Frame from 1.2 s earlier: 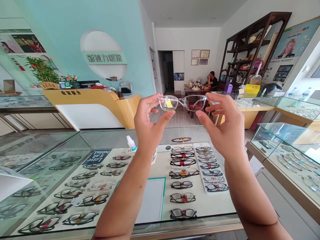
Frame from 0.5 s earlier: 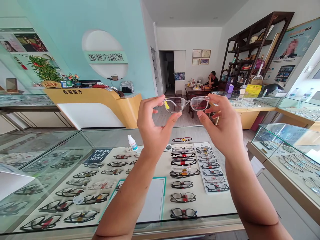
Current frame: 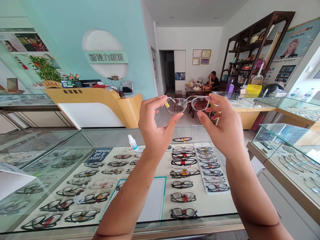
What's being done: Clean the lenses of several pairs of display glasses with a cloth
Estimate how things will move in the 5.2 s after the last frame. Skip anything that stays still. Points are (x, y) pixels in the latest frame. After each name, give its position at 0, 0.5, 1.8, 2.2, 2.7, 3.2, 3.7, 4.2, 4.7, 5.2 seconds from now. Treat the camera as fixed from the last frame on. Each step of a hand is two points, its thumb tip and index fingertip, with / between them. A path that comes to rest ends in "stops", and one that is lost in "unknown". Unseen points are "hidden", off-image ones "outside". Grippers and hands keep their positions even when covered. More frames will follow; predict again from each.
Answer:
clear-framed glasses: (187, 103) (185, 101) (188, 104) (188, 104) (182, 106) (181, 112) (181, 113) (181, 108) (180, 110) (181, 110)
left hand: (185, 114)/(167, 97) (178, 112)/(162, 94) (182, 114)/(165, 92) (182, 114)/(167, 92) (180, 112)/(164, 93) (182, 119)/(180, 99) (183, 120)/(179, 99) (186, 116)/(186, 119) (182, 111)/(179, 116) (182, 112)/(178, 117)
right hand: (199, 113)/(204, 96) (208, 109)/(205, 93) (218, 100)/(206, 95) (215, 101)/(203, 95) (204, 105)/(198, 102) (188, 117)/(185, 120) (185, 118)/(184, 121) (188, 114)/(183, 115) (186, 114)/(184, 115) (181, 117)/(184, 122)

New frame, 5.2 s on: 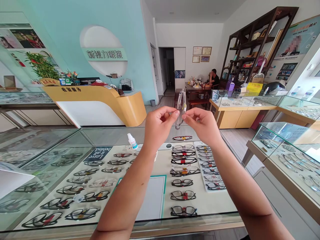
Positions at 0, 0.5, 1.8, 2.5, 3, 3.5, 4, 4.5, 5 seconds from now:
clear-framed glasses: (181, 109) (182, 110) (187, 144) (187, 144) (187, 144) (187, 144) hidden hidden hidden
dark red-framed glasses: (182, 138) (182, 138) (182, 138) (190, 137) (200, 126) (220, 153) hidden (183, 160) (189, 158)
left hand: (182, 110)/(178, 115) (179, 113)/(178, 117) (183, 139)/(183, 141) (184, 136)/(184, 142) (187, 123)/(191, 125) (184, 139)/(187, 136) (184, 140)/(181, 142) (184, 143)/(181, 146) (185, 144)/(182, 147)
right hand: (181, 116)/(184, 121) (181, 119)/(185, 123) (203, 135)/(210, 139) (198, 130)/(210, 137) (206, 122)/(211, 132) (185, 138)/(190, 140) (183, 143)/(187, 144) (194, 133)/(195, 139) (195, 132)/(196, 140)

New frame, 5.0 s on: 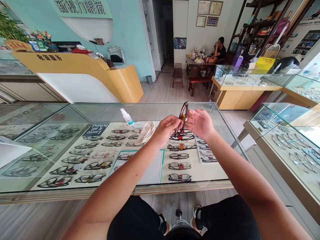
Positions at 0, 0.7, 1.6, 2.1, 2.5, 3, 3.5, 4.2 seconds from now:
left hand: (181, 120)/(178, 124) (179, 119)/(176, 122) (179, 119)/(177, 122) (176, 115)/(174, 115) (181, 126)/(181, 126) (182, 125)/(180, 125) (181, 129)/(178, 128) (180, 128)/(174, 129)
right hand: (193, 108)/(194, 117) (194, 107)/(196, 116) (194, 107)/(194, 118) (184, 112)/(184, 119) (186, 110)/(185, 118) (185, 112)/(184, 118) (181, 116)/(181, 124) (183, 115)/(182, 123)

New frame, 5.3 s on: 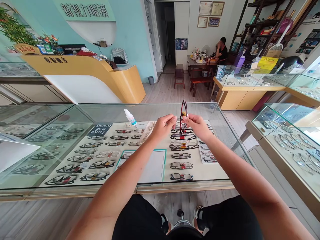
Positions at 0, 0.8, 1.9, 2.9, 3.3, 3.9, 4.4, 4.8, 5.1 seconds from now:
dark red-framed glasses: (183, 117) (180, 116) (175, 113) (179, 115) (168, 107) (180, 117) (184, 118) (182, 118) (179, 120)
left hand: (178, 116)/(172, 127) (180, 118)/(177, 120) (174, 113)/(171, 116) (179, 117)/(176, 119) (169, 110)/(166, 113) (181, 118)/(178, 120) (183, 121)/(182, 121) (183, 120)/(180, 122) (182, 122)/(178, 124)
right hand: (182, 116)/(184, 124) (181, 118)/(182, 125) (187, 118)/(189, 114) (189, 118)/(196, 105) (187, 118)/(195, 108) (180, 125)/(181, 117) (177, 123)/(180, 127) (177, 124)/(180, 130) (173, 127)/(176, 132)

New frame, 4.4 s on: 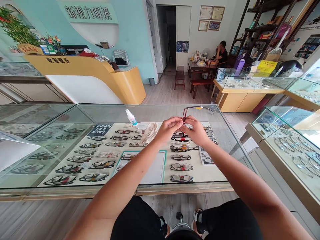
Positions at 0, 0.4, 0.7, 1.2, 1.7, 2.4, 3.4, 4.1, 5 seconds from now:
dark red-framed glasses: (185, 119) (183, 119) (181, 121) (179, 122) (180, 123) (181, 122) (188, 115) (192, 114) (180, 121)
small white spray bottle: (132, 118) (132, 118) (132, 118) (132, 118) (132, 118) (132, 118) (131, 117) (132, 114) (171, 123)
left hand: (184, 122)/(183, 122) (184, 122)/(181, 124) (183, 123)/(179, 126) (182, 124)/(179, 126) (182, 123)/(179, 127) (182, 123)/(180, 127) (128, 106)/(131, 106) (140, 110)/(134, 111) (173, 115)/(174, 127)
right hand: (178, 124)/(181, 128) (178, 125)/(181, 131) (175, 128)/(178, 133) (173, 131)/(181, 136) (174, 130)/(182, 137) (176, 129)/(179, 136) (183, 120)/(182, 125) (187, 116)/(187, 123) (180, 124)/(174, 133)

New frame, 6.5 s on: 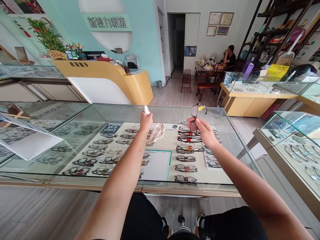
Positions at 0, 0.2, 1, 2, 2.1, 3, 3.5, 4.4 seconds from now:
dark red-framed glasses: (194, 118) (195, 118) (195, 118) (194, 118) (194, 118) (193, 119) (189, 122) (187, 124)
off-white cleaning cloth: (157, 133) (157, 133) (158, 134) (157, 132) (157, 132) (161, 121) (179, 127) (184, 120)
left hand: (152, 113)/(150, 112) (150, 115)/(149, 114) (162, 126)/(159, 126) (155, 124)/(156, 124) (156, 123)/(156, 124) (162, 110)/(161, 114) (178, 111)/(172, 117) (183, 114)/(177, 119)
right hand: (196, 117)/(187, 124) (196, 117)/(188, 124) (196, 117)/(187, 123) (195, 118)/(188, 125) (195, 118)/(187, 125) (193, 119)/(186, 125) (190, 122)/(181, 129) (187, 124)/(180, 132)

